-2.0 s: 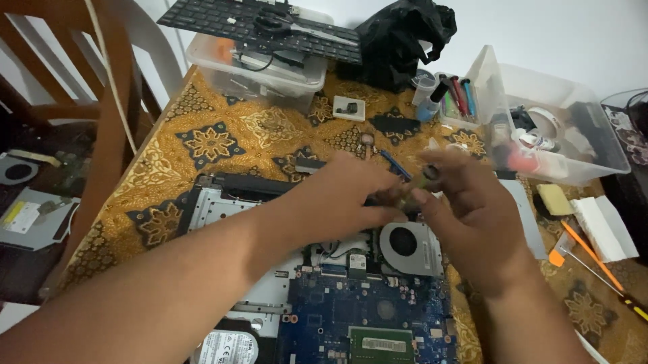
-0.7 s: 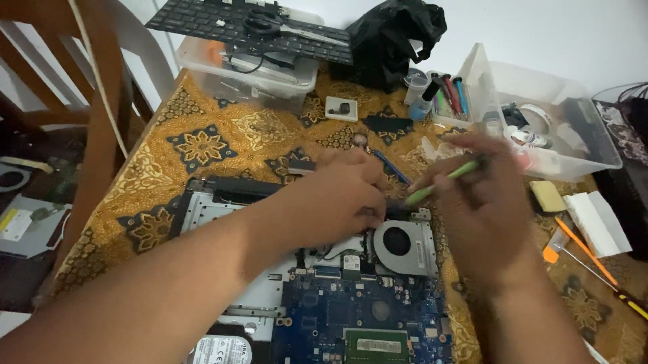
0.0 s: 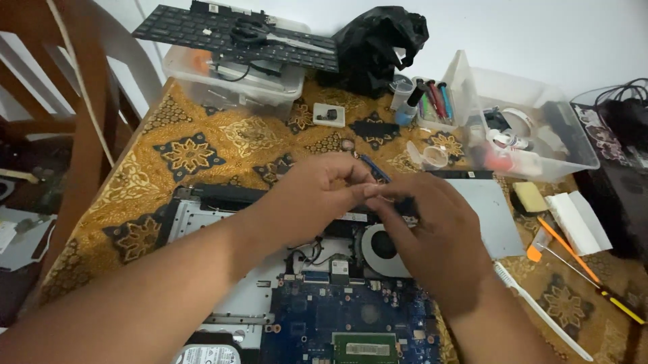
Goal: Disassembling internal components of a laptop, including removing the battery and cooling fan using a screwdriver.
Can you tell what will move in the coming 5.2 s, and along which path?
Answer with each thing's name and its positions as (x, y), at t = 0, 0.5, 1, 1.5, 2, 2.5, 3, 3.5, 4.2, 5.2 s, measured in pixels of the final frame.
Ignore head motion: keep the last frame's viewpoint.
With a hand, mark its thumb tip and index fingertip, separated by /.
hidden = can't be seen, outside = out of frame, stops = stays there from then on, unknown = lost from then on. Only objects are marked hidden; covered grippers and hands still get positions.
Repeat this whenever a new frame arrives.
green precision screwdriver: (469, 164) (463, 159) (480, 178) (444, 247) (444, 255) (437, 264) (449, 271) (449, 279) (447, 272) (449, 273)
left hand: (381, 186)/(371, 202) (367, 215)/(381, 179) (359, 250)/(366, 252) (359, 250)/(366, 252) (358, 250)/(368, 249) (358, 249)/(369, 248) (359, 248)/(365, 248) stops
right hand: (373, 204)/(375, 191) (451, 154)/(451, 150) (529, 146)/(474, 160) (446, 243)/(448, 227) (452, 251)/(452, 238) (460, 262)/(454, 262) (470, 269)/(461, 248) (536, 306)/(496, 290) (530, 293)/(464, 257) (528, 289)/(498, 300)

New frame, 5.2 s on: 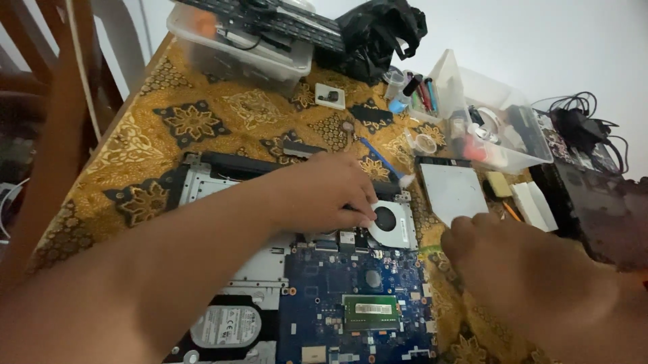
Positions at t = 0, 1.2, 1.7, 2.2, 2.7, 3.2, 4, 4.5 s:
green precision screwdriver: (435, 248) (429, 249) (427, 253) (441, 254) (424, 256) (466, 232) (423, 239) (451, 132)
left hand: (369, 221)/(367, 225) (366, 221)/(371, 220) (366, 220)/(372, 219) (366, 219)/(372, 221) (379, 238)/(383, 226) (364, 196)/(378, 186) (364, 198)/(379, 181) (373, 192)/(373, 183)
right hand: (502, 259)/(477, 269) (481, 259)/(449, 246) (467, 260)/(444, 255) (487, 279)/(455, 252) (418, 270)/(416, 262) (455, 244)/(448, 240) (414, 248)/(407, 241) (445, 146)/(450, 150)

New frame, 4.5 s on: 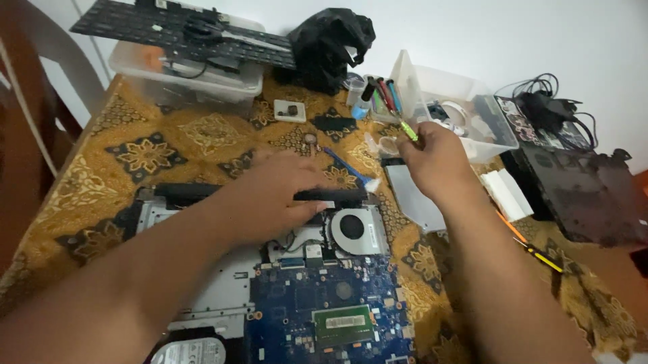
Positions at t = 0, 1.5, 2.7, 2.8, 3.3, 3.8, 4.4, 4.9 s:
green precision screwdriver: (409, 131) (349, 210) (409, 153) (398, 158) (423, 163) (398, 176) (397, 175) (397, 182)
silver laptop cooling fan: (356, 231) (356, 228) hidden hidden (420, 188) stops
left hand: (329, 202)/(331, 192) (326, 201)/(338, 189) (265, 176)/(282, 149) (253, 186)/(276, 159) (265, 194)/(272, 190) stops
right hand: (405, 146)/(411, 149) (345, 256)/(345, 223) (392, 180)/(403, 171) (387, 184)/(388, 177) (443, 137)/(449, 114) (418, 156)/(406, 151) (415, 155)/(404, 152) (417, 169)/(402, 154)

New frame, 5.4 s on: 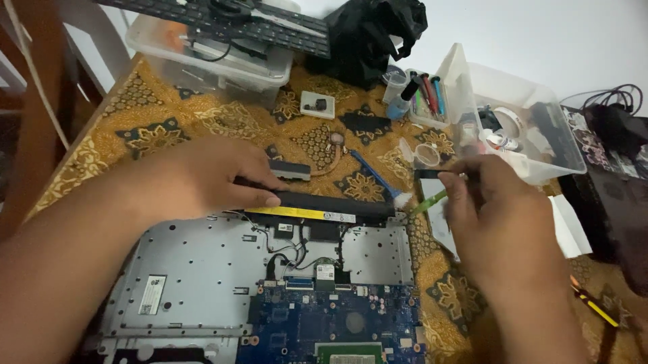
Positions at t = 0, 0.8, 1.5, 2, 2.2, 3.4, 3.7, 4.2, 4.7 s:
green precision screwdriver: (431, 201) (430, 204) (429, 205) (431, 201) (428, 203) hidden (391, 202) (418, 185) (394, 198)
left hand: (277, 199)/(282, 191) (278, 198)/(284, 189) (276, 198)/(278, 197) (277, 198)/(282, 193) (274, 198)/(282, 192) (274, 198)/(269, 200) (262, 203)/(259, 201) (263, 207)/(255, 203) (273, 234)/(271, 225)
right hand: (450, 180)/(452, 176) (459, 175)/(476, 210) (442, 178)/(454, 190) (428, 184)/(438, 202) (437, 184)/(441, 190) (366, 225)/(358, 203) (384, 214)/(370, 189) (422, 179)/(401, 190) (392, 195)/(386, 196)

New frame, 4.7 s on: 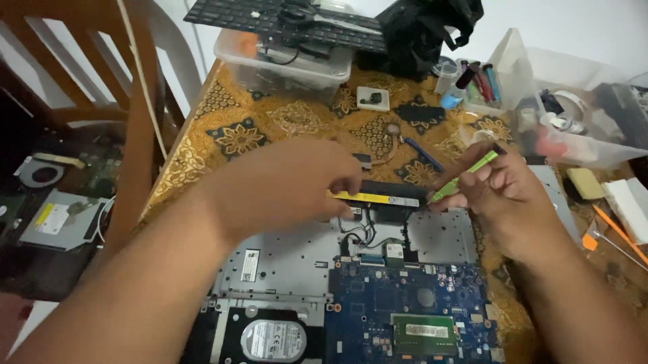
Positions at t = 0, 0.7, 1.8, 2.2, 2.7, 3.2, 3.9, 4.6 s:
green precision screwdriver: (462, 178) (467, 220) (465, 241) (463, 242) (463, 242) (455, 254) (470, 256) (468, 253)
left hand: (353, 211)/(348, 204) (364, 205)/(375, 180) (364, 204)/(372, 174) (363, 205)/(372, 175) (362, 205)/(371, 181) (361, 205)/(370, 192) (358, 207)/(374, 184) (358, 208)/(370, 183)
right hand: (460, 174)/(452, 177) (465, 228)/(465, 195) (473, 241)/(467, 221) (470, 248)/(454, 226) (469, 245)/(459, 229) (480, 265)/(442, 233) (567, 271)/(519, 266) (516, 277)/(476, 225)

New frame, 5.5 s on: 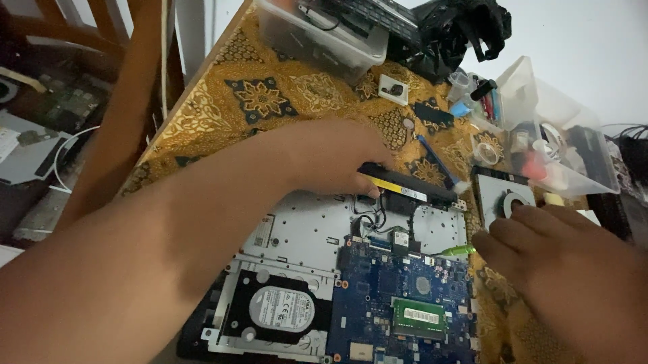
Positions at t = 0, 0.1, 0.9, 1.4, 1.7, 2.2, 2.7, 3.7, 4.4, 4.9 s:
green precision screwdriver: (459, 251) (459, 251) (456, 251) (454, 253) (450, 255) (455, 254) (452, 253) (444, 260) (438, 256) (489, 235)
left hand: (376, 194)/(391, 171) (375, 193)/(390, 168) (377, 195)/(391, 175) (377, 193)/(393, 165) (378, 194)/(384, 172) (376, 194)/(380, 179) (378, 195)/(389, 169) (376, 196)/(383, 178) (377, 195)/(389, 176) (379, 198)/(388, 173)
right hand: (520, 276)/(476, 239) (517, 274)/(473, 242) (509, 276)/(469, 242) (508, 274)/(489, 264) (500, 300)/(463, 247) (524, 291)/(475, 247) (514, 291)/(472, 247) (434, 267)/(424, 251) (463, 287)/(446, 248) (510, 223)/(549, 200)

